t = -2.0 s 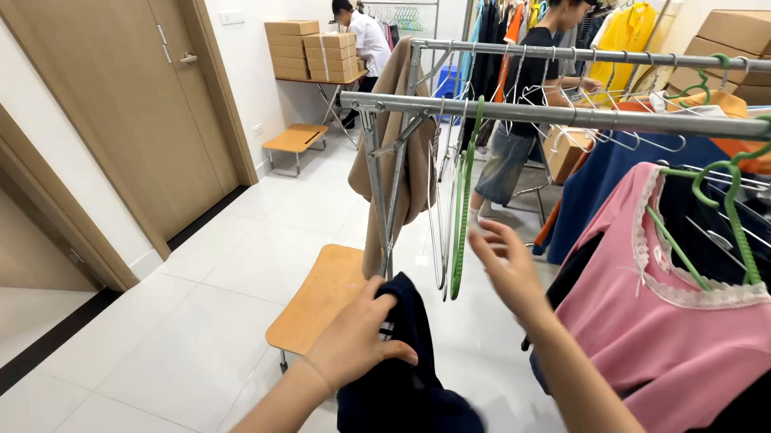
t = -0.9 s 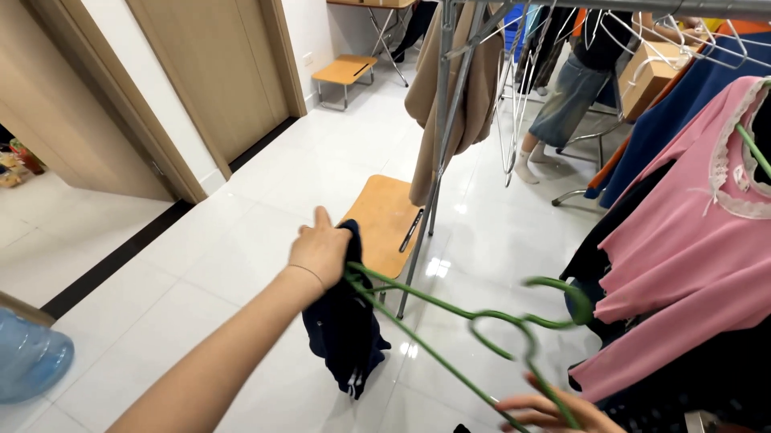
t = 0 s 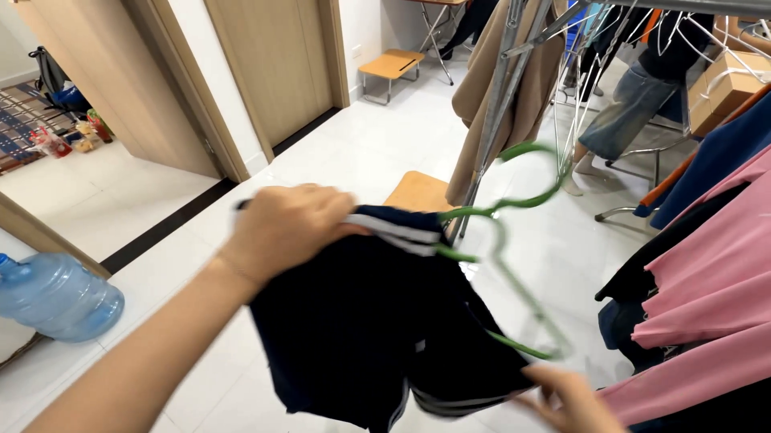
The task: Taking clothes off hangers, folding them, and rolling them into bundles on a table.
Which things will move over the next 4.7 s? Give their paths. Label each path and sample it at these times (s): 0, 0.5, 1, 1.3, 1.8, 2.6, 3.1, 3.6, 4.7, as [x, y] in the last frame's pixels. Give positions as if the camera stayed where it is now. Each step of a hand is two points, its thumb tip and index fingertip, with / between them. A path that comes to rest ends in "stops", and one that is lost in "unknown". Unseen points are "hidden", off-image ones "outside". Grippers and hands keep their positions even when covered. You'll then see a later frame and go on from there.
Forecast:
navy pants with white stripes: [367, 319] [458, 351] [665, 293] [754, 227] [742, 280] stops
green plastic hanger: [488, 247] [556, 290] outside outside outside stops
left hand: [370, 234]/[338, 219] [420, 252]/[417, 245] [578, 292]/[564, 247] [629, 277]/[623, 237] [643, 305]/[643, 276] outside outside outside outside
right hand: [514, 404]/[509, 378] [625, 381]/[622, 363] outside outside outside unknown

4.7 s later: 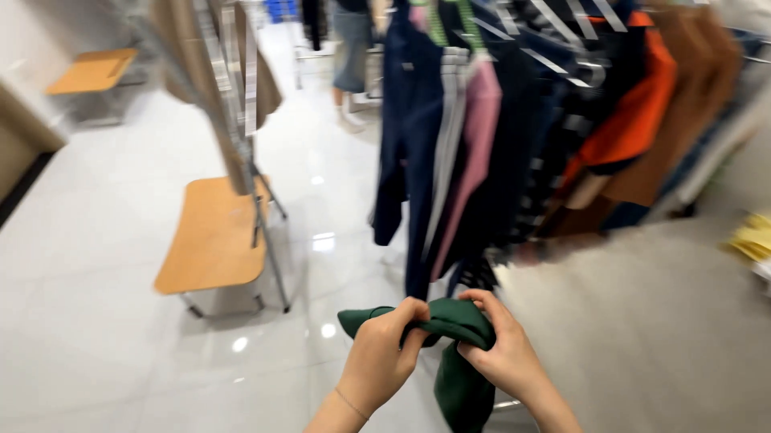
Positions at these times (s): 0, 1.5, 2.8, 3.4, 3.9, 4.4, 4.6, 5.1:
dark green top: [446, 337] [310, 283] [295, 335] [326, 290] [342, 344] [269, 342] [228, 309] [208, 271]
left hand: [422, 328]/[424, 326] [325, 328]/[270, 281] [350, 359]/[309, 313] [273, 356]/[247, 328] [243, 352]/[265, 346] [267, 267]/[277, 274] [234, 249]/[247, 257] [216, 248]/[190, 261]
right hand: [467, 347]/[458, 304] [309, 201]/[298, 231] [296, 262]/[302, 273] [340, 230]/[347, 230] [392, 247]/[390, 256] [309, 294]/[299, 294] [277, 273]/[274, 286] [237, 252]/[239, 252]

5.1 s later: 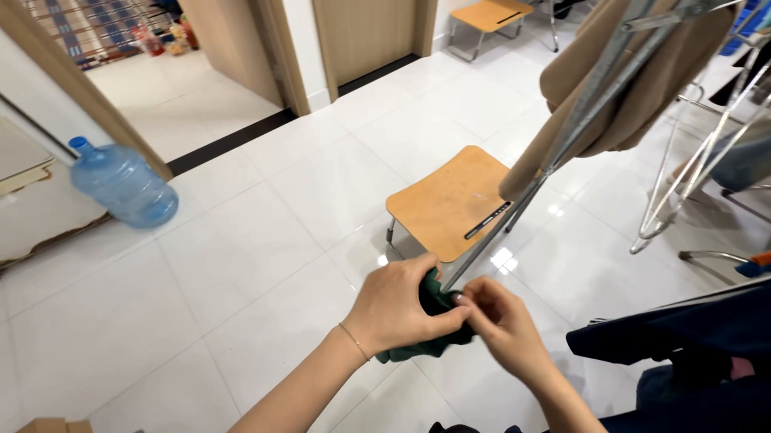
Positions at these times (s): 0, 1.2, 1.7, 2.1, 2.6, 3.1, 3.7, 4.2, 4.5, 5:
dark green top: [434, 319] [543, 325] [522, 282] [457, 280] [379, 322] [266, 427] outside outside outside outside
silver wire hanger: hidden [692, 156] [692, 156] [746, 152] [623, 370] [442, 401] outside [403, 325] [285, 303] [249, 300]
left hand: [458, 306]/[430, 290] [460, 243]/[473, 234] [479, 183]/[496, 171] [455, 178]/[461, 193] [365, 229]/[379, 243] [323, 319]/[363, 315] [343, 403]/[288, 402] [255, 313]/[226, 319] [176, 284]/[156, 305] [158, 267]/[119, 286]
right hand: [464, 305]/[466, 307] [625, 346]/[608, 320] [709, 183]/[700, 182] [734, 167]/[756, 151] [627, 423]/[638, 385] outside outside outside outside outside

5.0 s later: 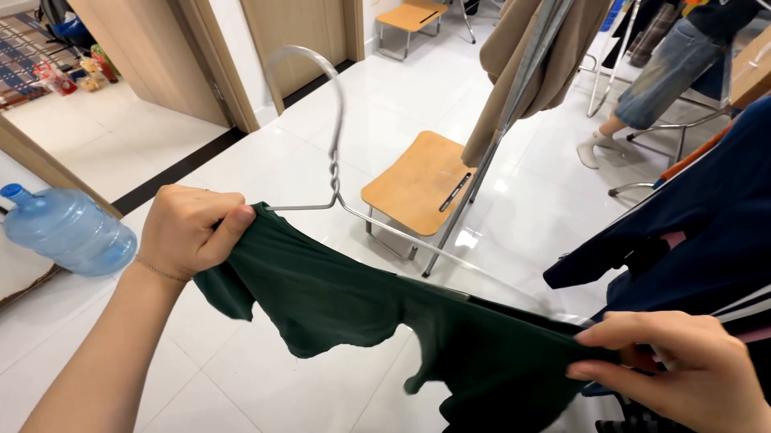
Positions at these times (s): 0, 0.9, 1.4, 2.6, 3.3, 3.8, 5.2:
dark green top: [398, 319] [543, 325] [725, 203] [725, 229] stops
silver wire hanger: [340, 210] [663, 283] outside hidden hidden hidden outside
left hand: [249, 205]/[210, 233] [478, 246]/[465, 225] [627, 251]/[605, 195] outside outside outside [607, 406]/[572, 353]
right hand: [572, 369]/[584, 340] [740, 343]/[726, 340] outside outside unknown

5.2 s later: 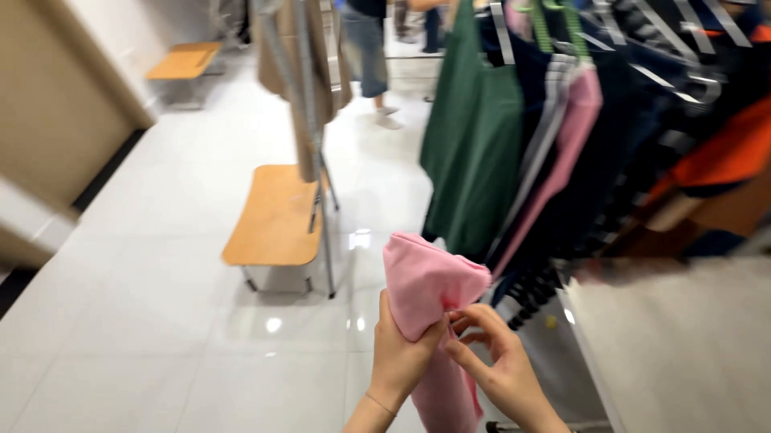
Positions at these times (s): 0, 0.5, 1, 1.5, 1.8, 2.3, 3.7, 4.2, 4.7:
pink T-shirt: [434, 301] [331, 311] [347, 334] [269, 356] [249, 347] [316, 313] [249, 135] [252, 211] [169, 311]
silver wire hanger: hidden hidden hidden [308, 50] [308, 50] [308, 50] [329, 12] hidden hidden
left hand: [446, 317]/[416, 293] [323, 323]/[273, 317] [352, 387]/[330, 374] [254, 301]/[267, 306] [224, 284]/[236, 292] [295, 268]/[289, 255] [176, 89]/[196, 54] [164, 178]/[170, 128] [287, 311]/[243, 249]
right hand: [449, 342]/[448, 319] [376, 267]/[362, 248] [321, 226]/[326, 238] [351, 337]/[337, 291] [318, 313]/[308, 315] [292, 258]/[299, 279] [337, 71]/[330, 37] unknown

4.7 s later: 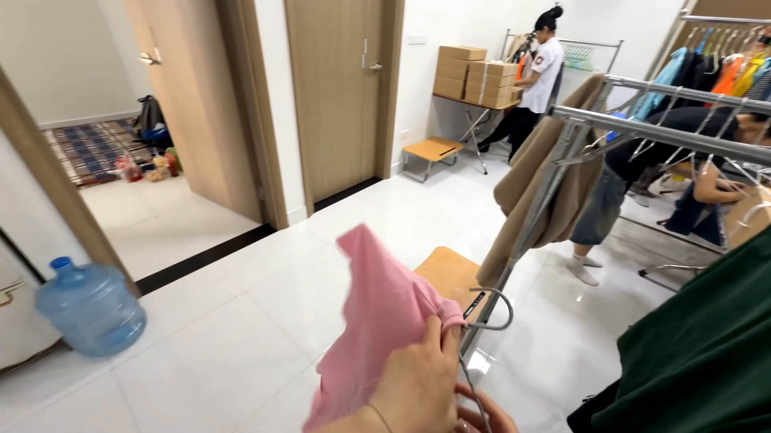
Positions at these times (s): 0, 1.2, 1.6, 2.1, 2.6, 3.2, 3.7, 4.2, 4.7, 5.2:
pink T-shirt: [373, 331] [357, 412] outside [578, 431] [741, 330] [700, 333] [700, 333] [700, 333] hidden hidden
silver wire hanger: hidden [388, 357] [559, 385] [725, 388] outside outside hidden hidden hidden hidden
left hand: [458, 404]/[454, 327] [332, 353]/[307, 357] [360, 348]/[353, 350] [461, 366]/[449, 326] [588, 338]/[575, 298] [570, 278]/[566, 265] [627, 391]/[633, 382] outside unknown

